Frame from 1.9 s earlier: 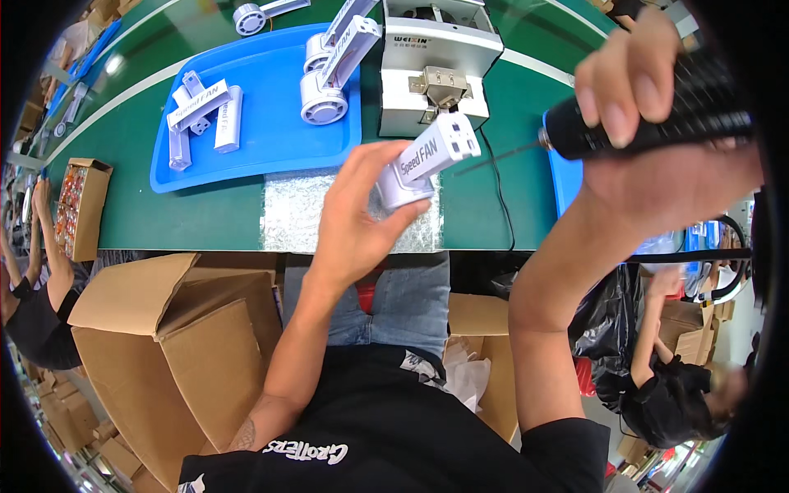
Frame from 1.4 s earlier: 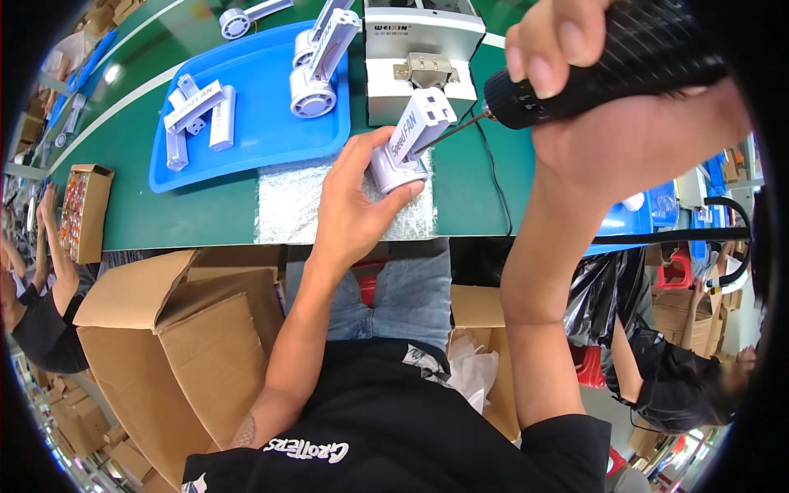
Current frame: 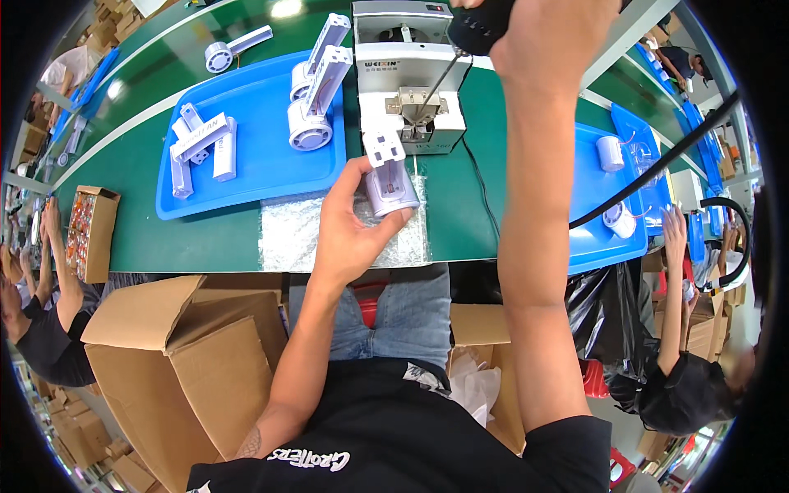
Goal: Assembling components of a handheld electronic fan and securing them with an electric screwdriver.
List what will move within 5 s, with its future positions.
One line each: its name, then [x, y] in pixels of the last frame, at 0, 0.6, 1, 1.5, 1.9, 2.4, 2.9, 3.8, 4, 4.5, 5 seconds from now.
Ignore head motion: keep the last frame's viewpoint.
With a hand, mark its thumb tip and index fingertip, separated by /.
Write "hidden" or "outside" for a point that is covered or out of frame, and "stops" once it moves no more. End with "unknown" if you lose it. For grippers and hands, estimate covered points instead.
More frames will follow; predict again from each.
black electric screwdriver: [483, 22] [575, 89] [505, 66] [456, 67] [562, 44] [462, 14] [565, 34] [509, 71] [499, 67] outside [690, 203]
white handheld fan: [387, 173] [372, 179] [366, 183] [356, 184] [357, 182] [375, 176] [381, 179] [383, 181] [383, 182] [382, 178] [247, 15]
left hand: [408, 210]/[389, 167] [408, 215]/[393, 169] [410, 216]/[396, 167] [411, 215]/[398, 166] [410, 214]/[398, 165] [409, 214]/[395, 168] [410, 213]/[402, 163] [418, 211]/[396, 170] [412, 214]/[392, 164] [411, 213]/[399, 152] [264, 40]/[245, 24]

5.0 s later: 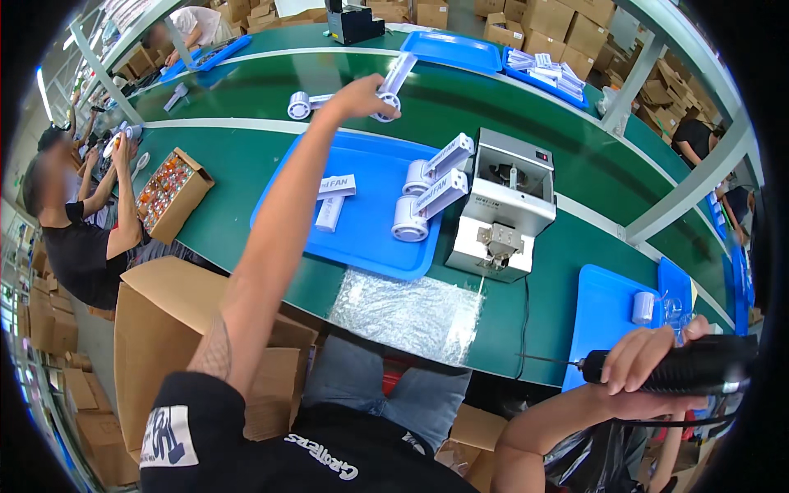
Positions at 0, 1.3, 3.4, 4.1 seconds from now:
black electric screwdriver: [672, 367] [625, 256] [568, 230] [564, 286]
white handheld fan: [392, 89] [402, 170] stops
white handheld fan: [427, 207] [464, 282] [460, 281] [466, 285]
left hand: [397, 117]/[384, 92] [466, 322]/[458, 276] [459, 318]/[453, 270] [462, 323]/[459, 277]
right hand: [702, 408]/[693, 317] [721, 241]/[677, 186] [700, 196]/[613, 148] [678, 261]/[592, 178]

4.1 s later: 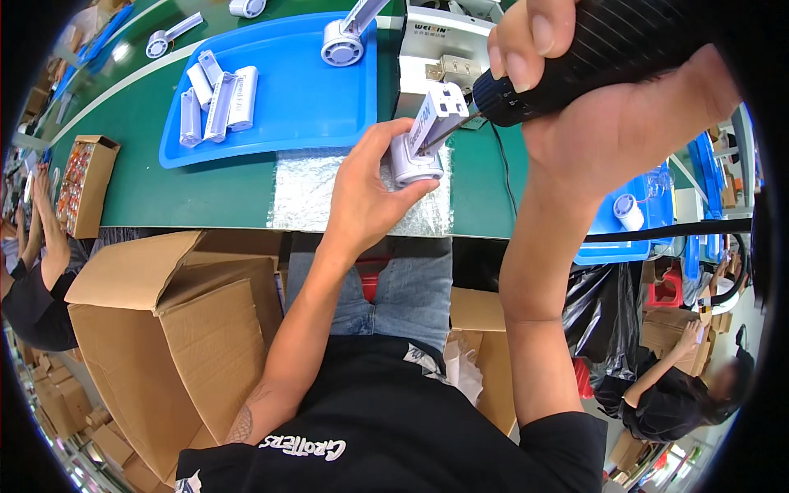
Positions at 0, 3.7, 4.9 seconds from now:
black electric screwdriver: [592, 59] [720, 163] [592, 21]
white handheld fan: [427, 136] outside [261, 1]
white handheld fan: [353, 28] [353, 28] [399, 127]
left hand: [433, 187]/[414, 131] [294, 10]/outside [422, 185]/[398, 123]

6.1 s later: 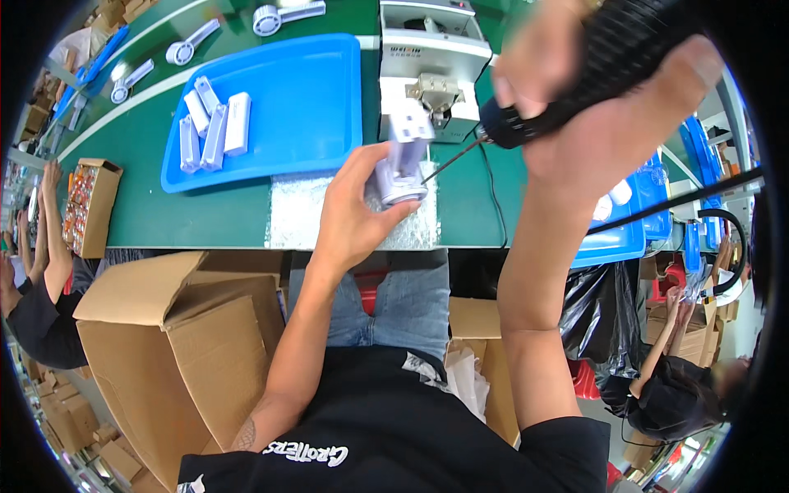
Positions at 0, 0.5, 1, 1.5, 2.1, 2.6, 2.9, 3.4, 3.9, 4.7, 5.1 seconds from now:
black electric screwdriver: [592, 71] [502, 19] hidden hidden hidden hidden [643, 54] [507, 30] [576, 55] [513, 77] [489, 74]

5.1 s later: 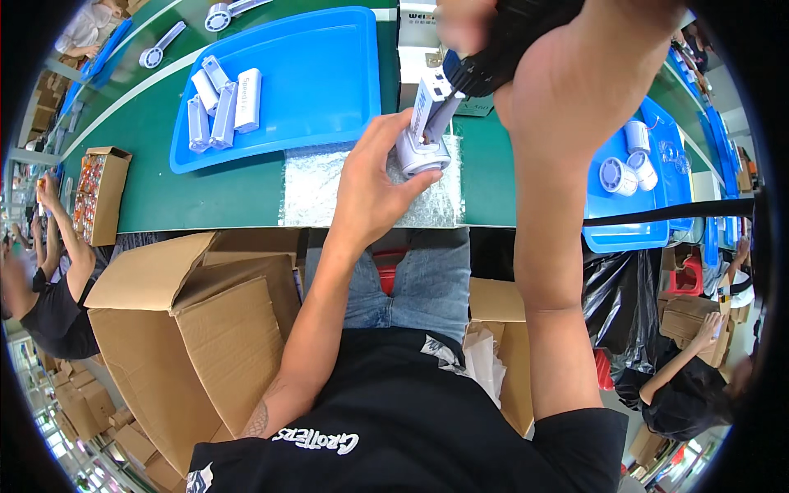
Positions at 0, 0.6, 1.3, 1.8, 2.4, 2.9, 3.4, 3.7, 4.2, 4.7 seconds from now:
black electric screwdriver: [512, 37] [740, 183] [668, 123] [580, 7] stops
white handheld fan: [427, 126] [350, 149] outside stops
white fan handle shell: [248, 100] [248, 100] [248, 100] [251, 83] hidden [396, 129] [363, 130] [353, 131] [348, 130] [353, 117]
round white fan head with wires: [618, 176] [618, 176] [618, 176] [618, 176] [642, 180] [487, 289] [427, 248] [421, 247] [415, 252] [409, 213]
left hand: [435, 176]/[416, 115] [332, 213]/[345, 134] [291, 29]/[301, 15] [231, 99]/[245, 72] outside [399, 129]/[418, 125] [366, 127]/[387, 121] [358, 130]/[375, 119] [371, 132]/[359, 121] [377, 133]/[370, 105]

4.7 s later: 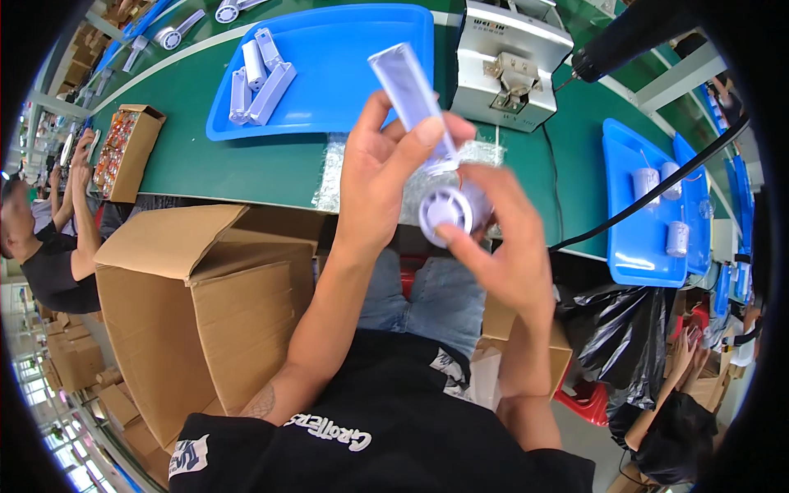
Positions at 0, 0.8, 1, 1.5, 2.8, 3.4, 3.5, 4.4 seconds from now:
white fan handle shell: [414, 106] [505, 139] [510, 136] [512, 145] [494, 148] [497, 145] [458, 119] [408, 18]
white fan handle shell: [271, 92] [271, 92] [271, 92] [271, 92] [271, 92] [271, 92] [271, 92] [233, 72]
round white fan head with wires: [450, 213] [448, 151] [451, 149] [463, 168] [465, 171] [462, 166] [449, 162] [372, 54]
round white fan head with wires: [646, 186] [646, 186] [646, 186] [646, 186] [646, 186] [646, 186] [646, 186] [654, 312]
left hand: [436, 125]/[430, 99] [456, 178]/[473, 128] [451, 174]/[469, 125] [477, 193]/[478, 129] [481, 196]/[475, 134] [475, 187]/[469, 133] [471, 179]/[459, 114] [277, 104]/[269, 90]
right hand: [447, 224]/[462, 174] [487, 150]/[501, 114] [481, 150]/[505, 111] [491, 156]/[531, 116] [480, 166]/[491, 118] [559, 248]/[563, 193] [675, 301]/[669, 257] [650, 346]/[681, 246]

